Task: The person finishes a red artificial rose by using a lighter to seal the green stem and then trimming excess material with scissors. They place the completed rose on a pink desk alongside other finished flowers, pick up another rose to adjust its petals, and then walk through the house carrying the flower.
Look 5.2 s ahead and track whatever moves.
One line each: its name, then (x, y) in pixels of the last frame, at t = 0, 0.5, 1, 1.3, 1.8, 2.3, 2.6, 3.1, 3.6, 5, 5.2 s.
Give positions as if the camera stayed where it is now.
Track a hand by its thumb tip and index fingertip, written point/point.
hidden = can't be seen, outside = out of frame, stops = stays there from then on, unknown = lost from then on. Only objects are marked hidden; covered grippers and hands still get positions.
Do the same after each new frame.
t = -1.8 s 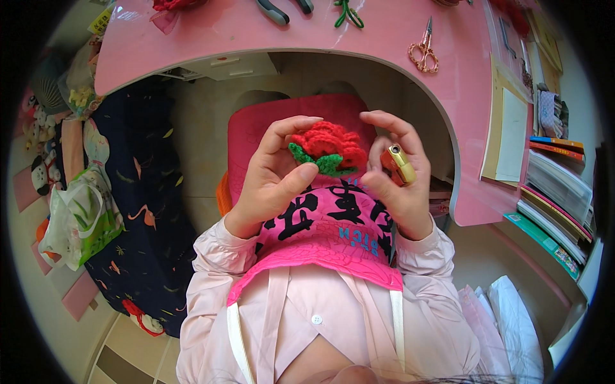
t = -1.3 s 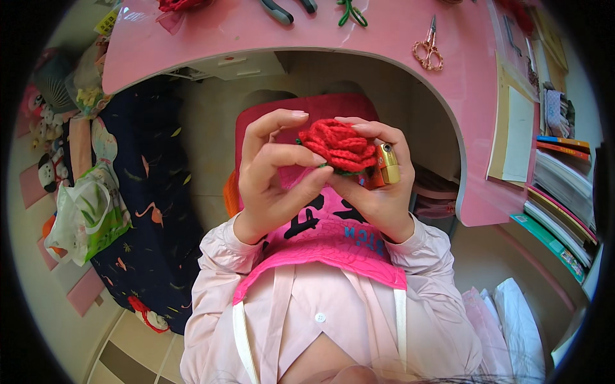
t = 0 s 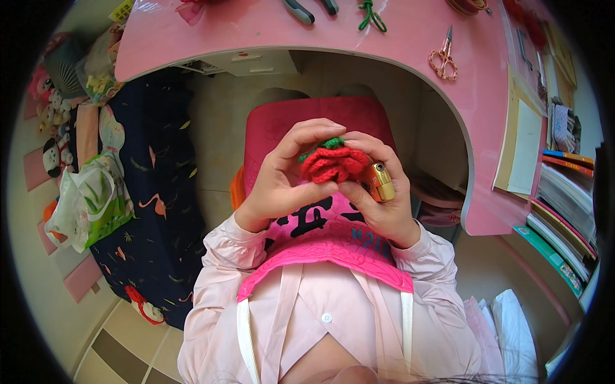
small red crochet rose with green base: (334, 161) (338, 154) (336, 154) (326, 160) (326, 158) (302, 157) (291, 155) (312, 150) (342, 138) (445, 81) (438, 53)
orange and gold lighter: (380, 182) (387, 167) (390, 167) (394, 169) (393, 171) (397, 184) (397, 186) (385, 182) (400, 150) (494, 97) (494, 97)
left hand: (335, 188)/(337, 134) (337, 195)/(336, 122) (328, 188)/(327, 111) (305, 160)/(324, 105) (284, 147)/(323, 112) (265, 128)/(309, 109) (260, 124)/(310, 109) (271, 127)/(309, 107) (315, 146)/(326, 99) (412, 94)/(443, 35) (409, 83)/(422, 10)
right hand: (341, 185)/(352, 136) (351, 170)/(357, 128) (362, 167)/(360, 127) (366, 168)/(362, 127) (366, 171)/(363, 133) (361, 186)/(364, 144) (359, 191)/(361, 148) (353, 183)/(355, 139) (368, 147)/(370, 115) (440, 102)/(462, 48) (435, 80)/(451, 29)

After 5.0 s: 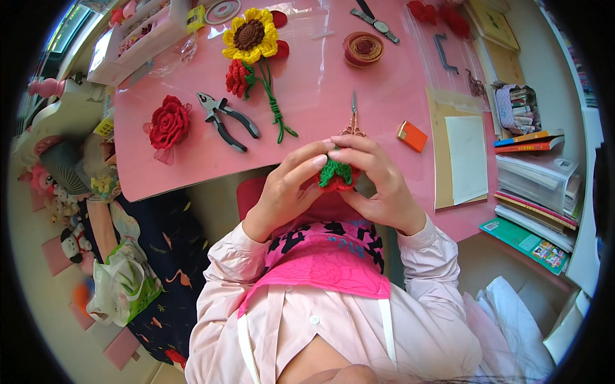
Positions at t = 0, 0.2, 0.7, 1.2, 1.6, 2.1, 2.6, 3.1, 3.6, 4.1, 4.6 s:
small red crochet rose with green base: (337, 175) (329, 153) (323, 94) stops
large red rose with ribbon bow: (169, 124) (169, 124) (169, 124) (169, 124) (169, 124) (169, 124) (169, 124) (169, 124) (179, 142) (214, 189) (240, 213)
left hand: (327, 181)/(319, 151) (322, 174)/(302, 133) (284, 210)/(277, 202) (269, 205)/(267, 193) (269, 209)/(261, 193) (289, 193)/(289, 184) (283, 204)/(281, 198) (155, 155)/(140, 148) (179, 160)/(145, 139) (176, 215)/(168, 180) (185, 223)/(179, 195)
right hand: (343, 186)/(340, 148) (334, 172)/(330, 133) (330, 93)/(331, 69) (353, 150)/(352, 132) (367, 141)/(368, 120) (355, 106)/(358, 81) (344, 55)/(345, 28) (242, 150)/(231, 125) (191, 148)/(205, 122) (217, 200)/(213, 172) (245, 219)/(240, 187)

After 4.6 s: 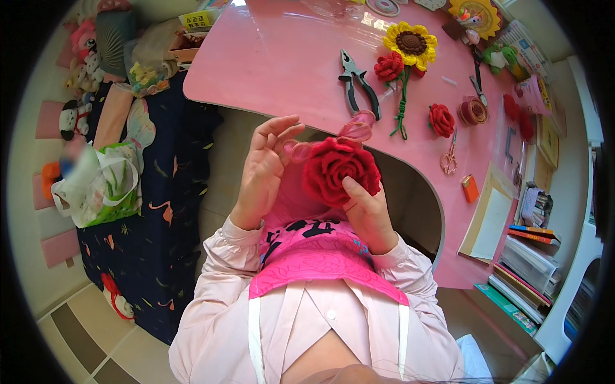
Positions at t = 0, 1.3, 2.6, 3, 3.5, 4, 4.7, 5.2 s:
large red rose with ribbon bow: (340, 171) (333, 182) (346, 186) (339, 192) (328, 178) (247, 18) (245, 12) (231, 16)
left hand: (284, 147)/(288, 118) (322, 180)/(314, 137) (323, 206)/(320, 143) (328, 211)/(329, 156) (320, 183)/(320, 147) (239, 21)/(239, 15) (213, 13)/outside (220, 15)/(223, 10)
right hand: (346, 178)/(345, 149) (353, 180)/(351, 153) (334, 200)/(358, 159) (338, 200)/(351, 175) (339, 192)/(355, 148) (337, 189)/(340, 166) (333, 183)/(331, 169) (329, 185)/(325, 171)

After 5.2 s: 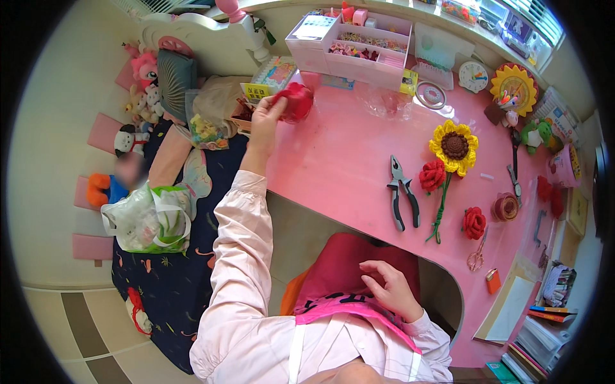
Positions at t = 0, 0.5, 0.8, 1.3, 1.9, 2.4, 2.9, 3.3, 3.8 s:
small red crochet rose with green base: (474, 223) (474, 223) (474, 223) (474, 223) (474, 223) (474, 223) (460, 225) (478, 230) (486, 222)
large red rose with ribbon bow: (293, 102) (274, 90) (309, 101) (309, 101) (313, 97) stops
left hand: (282, 100)/(286, 93) (270, 94)/(271, 89) (294, 124)/(293, 109) (276, 172)/(279, 158) (300, 103)/(303, 89) (307, 135)/(309, 132) (430, 235)/(432, 223) (472, 240)/(476, 215) (485, 223)/(485, 203)
right hand: (366, 278)/(366, 265) (367, 278)/(366, 266) (367, 281)/(366, 268) (303, 378)/outside (386, 325)/(373, 325) (414, 274)/(413, 260) (451, 229)/(471, 230) (463, 253)/(488, 232) (518, 248)/(520, 229)

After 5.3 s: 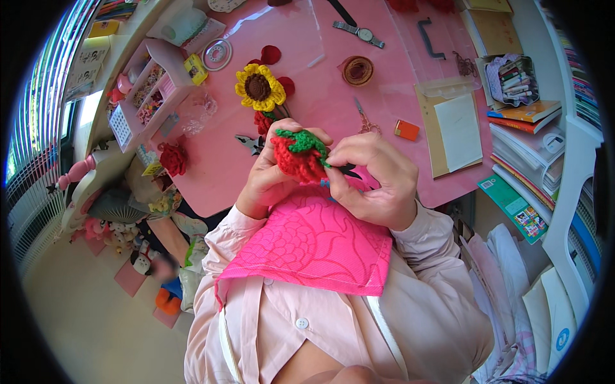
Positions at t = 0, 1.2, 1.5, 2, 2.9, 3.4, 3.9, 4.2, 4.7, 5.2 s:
small red crochet rose with green base: (301, 156) (302, 175) (305, 169) (307, 176) (307, 168) (308, 163) (319, 152) (325, 156) (342, 161) (342, 166)
left hand: (291, 169)/(291, 123) (314, 208)/(309, 146) (312, 201)/(304, 132) (305, 193)/(303, 148) (309, 197)/(304, 131) (320, 190)/(301, 125) (309, 176)/(306, 120) (295, 148)/(311, 128) (309, 158)/(313, 147) (313, 169)/(309, 155)
right hand: (336, 167)/(339, 157) (330, 195)/(335, 183) (329, 194)/(334, 172) (347, 181)/(342, 170) (347, 180)/(340, 174) (351, 179)/(351, 162) (336, 165)/(326, 119) (347, 154)/(332, 122) (366, 133)/(334, 125) (357, 130)/(324, 140)

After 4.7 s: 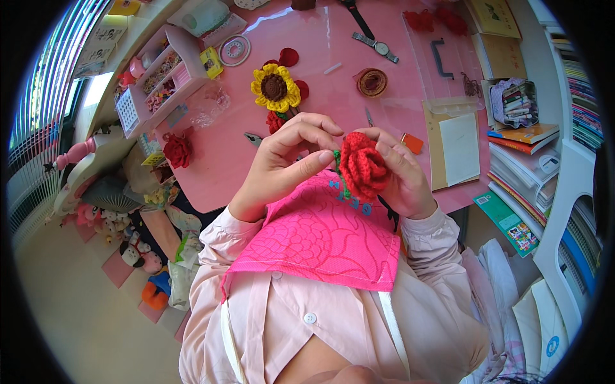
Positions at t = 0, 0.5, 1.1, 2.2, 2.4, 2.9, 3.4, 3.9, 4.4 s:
small red crochet rose with green base: (361, 166) (360, 171) (339, 140) (326, 156) (326, 157) (321, 165) (316, 167) stops
left hand: (329, 160)/(334, 150) (332, 172)/(330, 157) (300, 145)/(308, 114) (314, 177)/(314, 132) (311, 176)/(315, 138) (309, 177)/(315, 150) (307, 177)/(314, 151) (311, 174)/(314, 145) (304, 172)/(306, 137)
right hand: (385, 142)/(354, 132) (375, 139)/(342, 145) (371, 131)/(346, 106) (345, 172)/(347, 129) (341, 180)/(348, 132) (349, 178)/(341, 161) (344, 175)/(343, 169) (349, 173)/(348, 165) (350, 178)/(344, 168)

